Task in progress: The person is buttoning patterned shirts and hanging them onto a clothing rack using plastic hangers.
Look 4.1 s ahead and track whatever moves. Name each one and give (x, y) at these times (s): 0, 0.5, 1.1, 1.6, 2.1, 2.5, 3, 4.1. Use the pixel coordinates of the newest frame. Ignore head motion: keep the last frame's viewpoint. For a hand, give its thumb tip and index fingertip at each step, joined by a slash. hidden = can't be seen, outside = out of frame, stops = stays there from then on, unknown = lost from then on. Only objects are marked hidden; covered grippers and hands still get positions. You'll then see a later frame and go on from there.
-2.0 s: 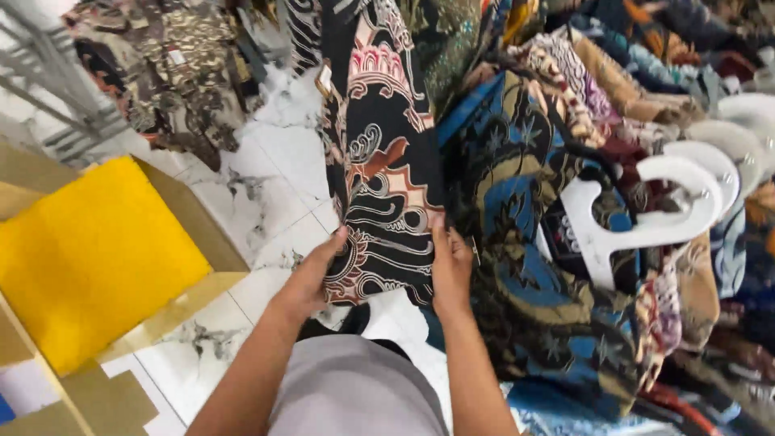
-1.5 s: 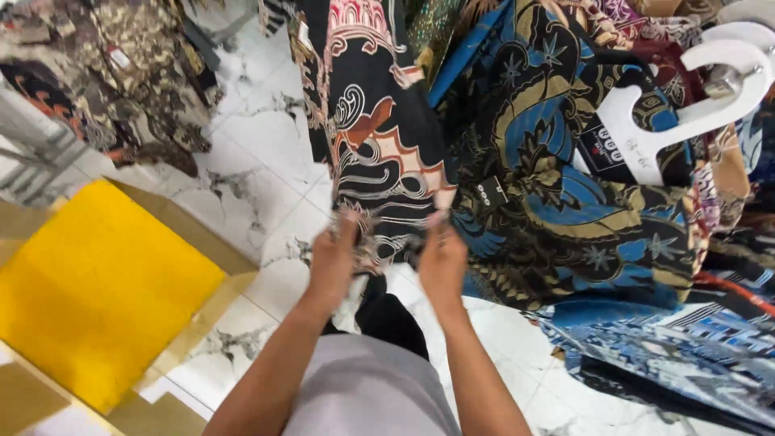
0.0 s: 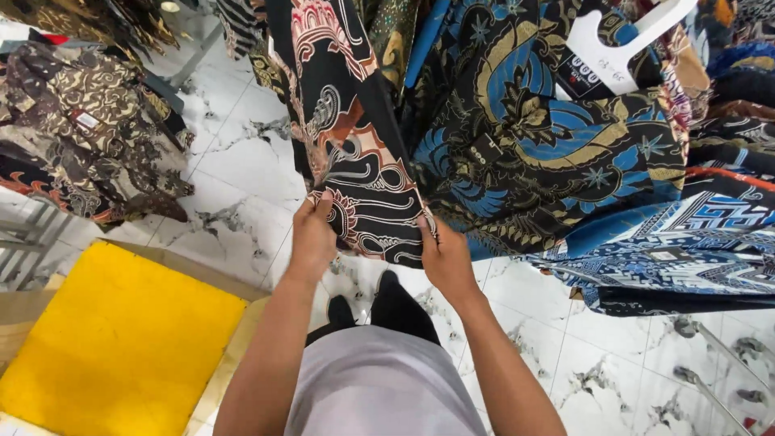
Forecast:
black and pink batik shirt on a clear hanger: (349, 109) (357, 97) (390, 47) (388, 25) (392, 21) (350, 30) outside outside
left hand: (328, 199)/(333, 199) (340, 168)/(362, 172) (366, 134)/(367, 165) (394, 123)/(377, 159) (397, 100)/(372, 130) (389, 179)/(388, 189) outside (92, 7)/(113, 37)
right hand: (419, 210)/(414, 238) (402, 158)/(403, 184) (439, 137)/(444, 164) (423, 102)/(422, 118) (447, 82)/(445, 99) (421, 161)/(421, 167) (408, 204)/(411, 212) (202, 115)/(182, 127)

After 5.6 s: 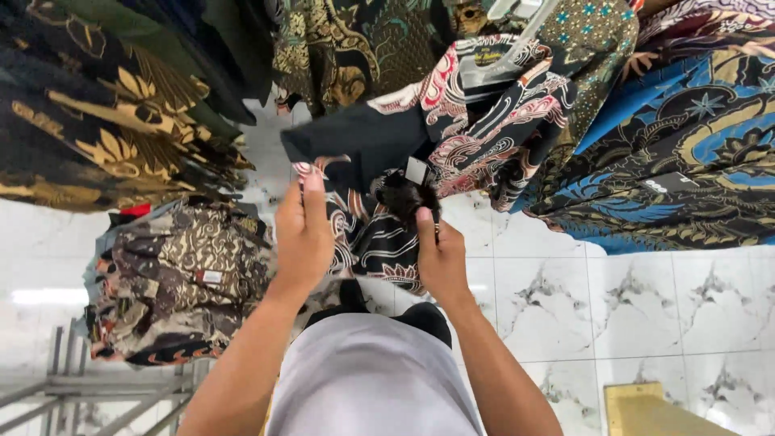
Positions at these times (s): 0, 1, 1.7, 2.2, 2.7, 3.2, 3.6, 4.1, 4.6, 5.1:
black and pink batik shirt on a clear hanger: (436, 151) (393, 134) (401, 131) (417, 143) (397, 131) (406, 143) (403, 136) (413, 135) (421, 141) (452, 112)
left hand: (314, 178)/(333, 210) (290, 180)/(299, 235) (332, 207)/(326, 212) (338, 247)/(333, 264) (321, 221)/(325, 271) (303, 221)/(299, 227) (290, 221)/(313, 246) (312, 165)/(314, 171) (276, 159)/(281, 179) (386, 107)/(385, 70)
right hand: (422, 213)/(425, 257) (430, 192)/(429, 232) (394, 218)/(384, 228) (375, 239)/(372, 262) (372, 226)/(364, 252) (401, 234)/(390, 247) (375, 227)/(364, 243) (371, 239)/(358, 240) (413, 217)/(405, 234) (536, 100)/(563, 62)

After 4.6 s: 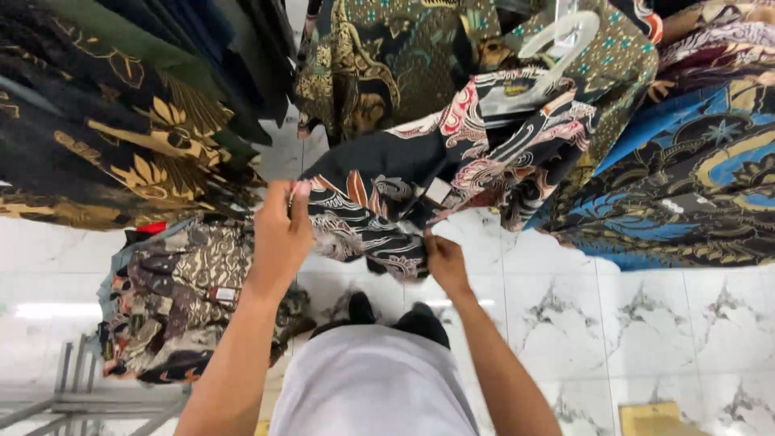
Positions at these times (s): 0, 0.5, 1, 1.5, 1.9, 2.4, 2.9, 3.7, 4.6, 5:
black and pink batik shirt on a clear hanger: (448, 167) (471, 144) (449, 166) (420, 190) (425, 171) (423, 183) (443, 191) (527, 239) (642, 313) (658, 309)
left hand: (305, 184)/(309, 202) (414, 134)/(414, 100) (364, 190)/(359, 192) (344, 242)/(348, 261) (307, 173)/(293, 178) (359, 168)/(361, 163) (350, 175)/(343, 173) (468, 380)/(474, 357) outside outside
right hand: (430, 236)/(421, 253) (559, 126)/(585, 90) (561, 186)/(562, 191) (513, 232)/(515, 232) (543, 166)/(535, 184) (521, 225)/(517, 237) (548, 248)/(544, 253) (644, 220)/(619, 234) outside/(738, 243) (730, 265)/(735, 287)

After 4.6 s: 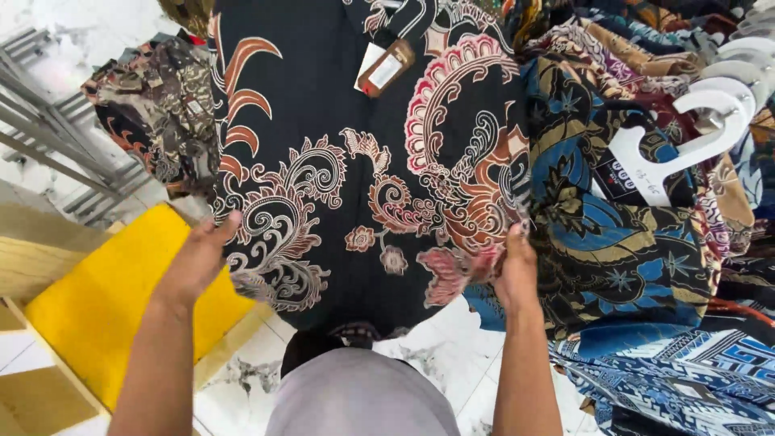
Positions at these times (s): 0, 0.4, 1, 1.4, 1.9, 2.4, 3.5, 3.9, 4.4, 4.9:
black and pink batik shirt on a clear hanger: (363, 163) (367, 149) (376, 152) (381, 158) (373, 163) (379, 175) (364, 195) (349, 215) (335, 240) (331, 246)
left hand: (224, 215)/(230, 229) (247, 185)/(238, 204) (270, 241)/(270, 249) (262, 217)/(277, 242) (285, 260)/(273, 254) (289, 251)/(288, 253) (268, 317)/(266, 323) (233, 348)/(243, 334) (214, 391)/(215, 396) (224, 390)/(224, 400)
right hand: (516, 224)/(504, 230) (474, 222)/(472, 253) (492, 228)/(468, 241) (513, 233)/(506, 266) (457, 272)/(447, 280) (492, 263)/(480, 286) (450, 321)/(447, 348) (460, 343)/(444, 364) (400, 416)/(415, 398) (445, 398)/(435, 417)

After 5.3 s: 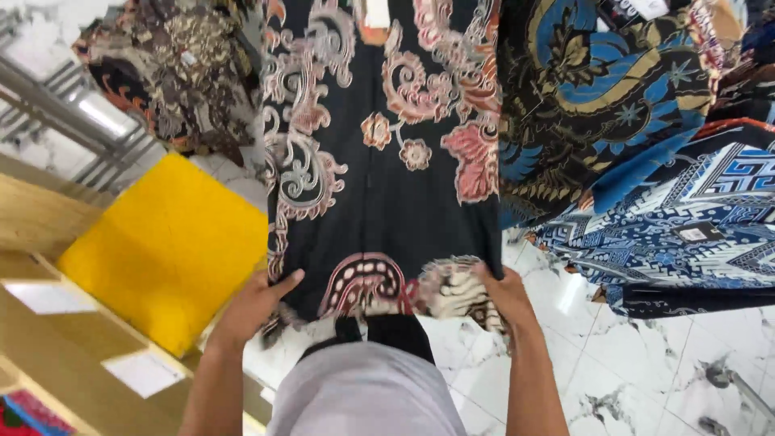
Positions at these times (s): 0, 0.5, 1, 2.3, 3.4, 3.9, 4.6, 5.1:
black and pink batik shirt on a clear hanger: (381, 115) (377, 110) (378, 114) (376, 89) (376, 47) (360, 42) (343, 33) (348, 11)
left hand: (300, 266)/(299, 274) (275, 239)/(284, 257) (259, 238)/(267, 245) (251, 176)/(259, 197) (248, 95)/(252, 124) (242, 68)/(274, 92) (213, 101)/(230, 86) (196, 18)/(185, 62)
right hand: (479, 271)/(484, 285) (484, 260)/(489, 260) (500, 246)/(499, 247) (527, 201)/(518, 213) (514, 142)/(506, 165) (467, 152)/(458, 160) (471, 151)/(464, 154) (470, 108)/(459, 123)

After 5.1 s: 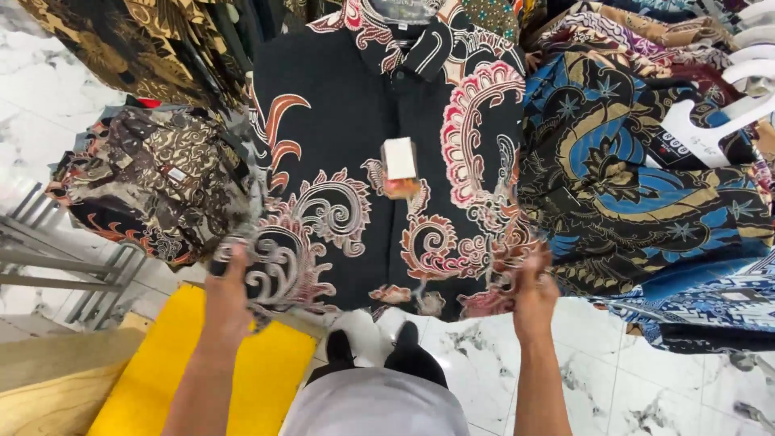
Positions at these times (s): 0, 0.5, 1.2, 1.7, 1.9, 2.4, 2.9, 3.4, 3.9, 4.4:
black and pink batik shirt on a clear hanger: (390, 182) (394, 173) (406, 155) (412, 145) (403, 138) (379, 135) (381, 27) (374, 44) (374, 107) (365, 113)
left hand: (240, 241)/(224, 267) (299, 228)/(303, 232) (327, 232)/(317, 220) (306, 189)/(308, 205) (266, 184)/(269, 219) (245, 150)/(227, 167) outside (302, 18)/(300, 11) (325, 95)/(316, 113) (311, 114)/(289, 136)
right hand: (531, 253)/(518, 263) (517, 225)/(497, 234) (536, 203)/(523, 205) (540, 166)/(523, 177) (565, 160)/(547, 169) (527, 182)/(524, 188) (467, 35)/(484, 7) (453, 68)/(462, 64) (422, 148)/(431, 155) (401, 171)/(426, 190)

